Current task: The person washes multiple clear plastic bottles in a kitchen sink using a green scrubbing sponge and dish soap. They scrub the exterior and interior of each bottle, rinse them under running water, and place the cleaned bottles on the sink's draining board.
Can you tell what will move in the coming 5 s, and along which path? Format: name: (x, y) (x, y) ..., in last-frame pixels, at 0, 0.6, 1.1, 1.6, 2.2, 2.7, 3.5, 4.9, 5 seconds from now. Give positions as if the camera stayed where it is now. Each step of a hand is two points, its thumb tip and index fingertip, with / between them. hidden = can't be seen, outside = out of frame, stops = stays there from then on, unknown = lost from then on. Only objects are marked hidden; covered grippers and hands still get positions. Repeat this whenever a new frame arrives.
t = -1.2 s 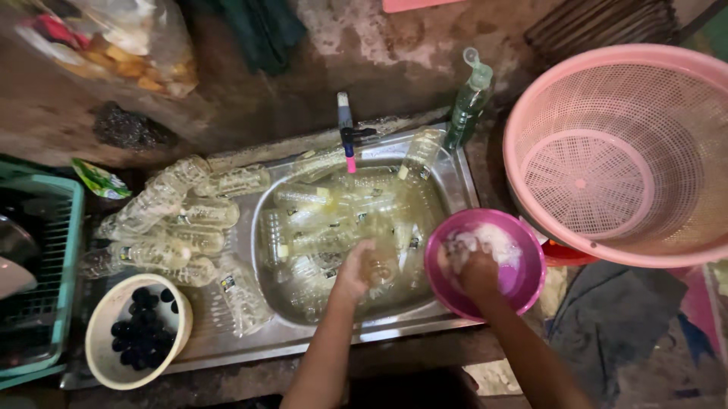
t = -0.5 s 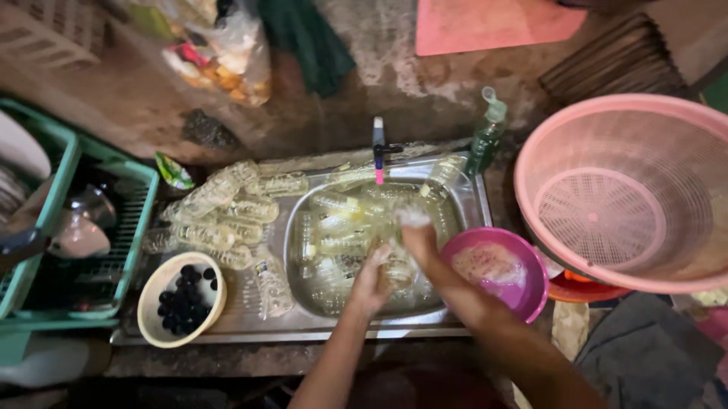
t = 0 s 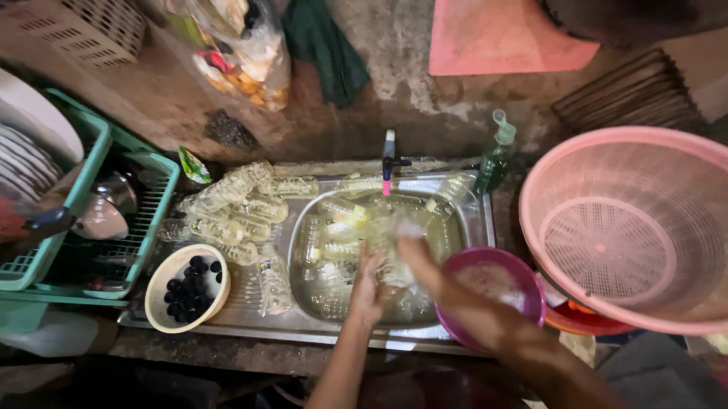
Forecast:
green soapy sponge: (404, 227) (394, 185) (391, 183) (399, 190) (392, 257) (384, 243) (353, 237) (413, 242) (414, 240)
clear plastic bottle: (394, 259) (389, 250) (388, 254) (391, 262) (365, 255) (327, 250) (239, 216) stops
clear plastic bottle: (358, 185) (358, 185) (358, 185) (358, 185) (358, 185) (358, 185) (358, 185) (383, 198) (376, 195)
left hand: (377, 257)/(365, 246) (390, 257)/(375, 233) (395, 256)/(387, 239) (400, 256)/(386, 238) (353, 236)/(369, 232) (330, 249)/(341, 246) (270, 223)/(233, 217) (384, 199)/(374, 199) (372, 195)/(361, 195)
right hand: (390, 236)/(386, 231) (379, 194)/(380, 183) (375, 196)/(373, 193) (381, 201)/(380, 191) (378, 271)/(378, 238) (397, 233)/(382, 232) (342, 221)/(344, 229) (416, 221)/(408, 229) (427, 221)/(408, 237)

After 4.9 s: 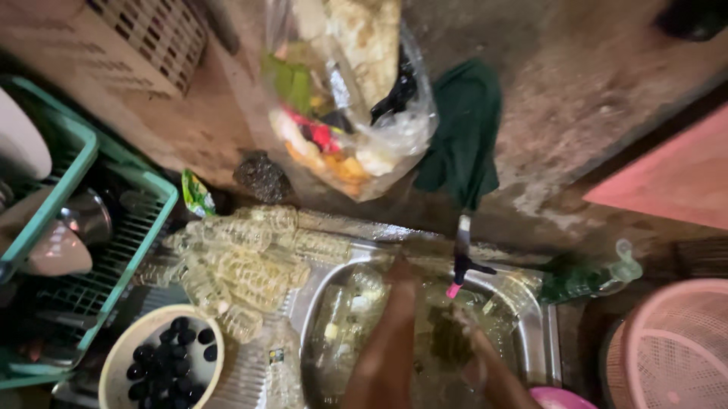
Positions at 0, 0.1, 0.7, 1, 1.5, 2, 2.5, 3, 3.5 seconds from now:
green soapy sponge: (450, 334) (452, 330) (415, 294) (427, 348) (459, 329) (467, 272) (477, 294) (482, 280) (442, 291)
clear plastic bottle: (412, 261) (408, 260) (412, 357) (436, 363) (456, 408) (478, 408) (477, 399) outside (450, 403)
left hand: (407, 257)/(394, 252) (396, 252)/(381, 247) (394, 317)/(390, 294) (413, 325)/(395, 290) (433, 341)/(415, 300) (488, 397)/(440, 329) (483, 399)/(439, 332) (474, 383)/(437, 323) (414, 334)/(423, 321)
right hand: (459, 310)/(444, 314) (472, 314)/(442, 322) (409, 314)/(411, 294) (422, 369)/(419, 344) (440, 345)/(434, 329) (444, 291)/(448, 261) (453, 311)/(458, 281) (457, 279)/(451, 267) (426, 306)/(420, 288)

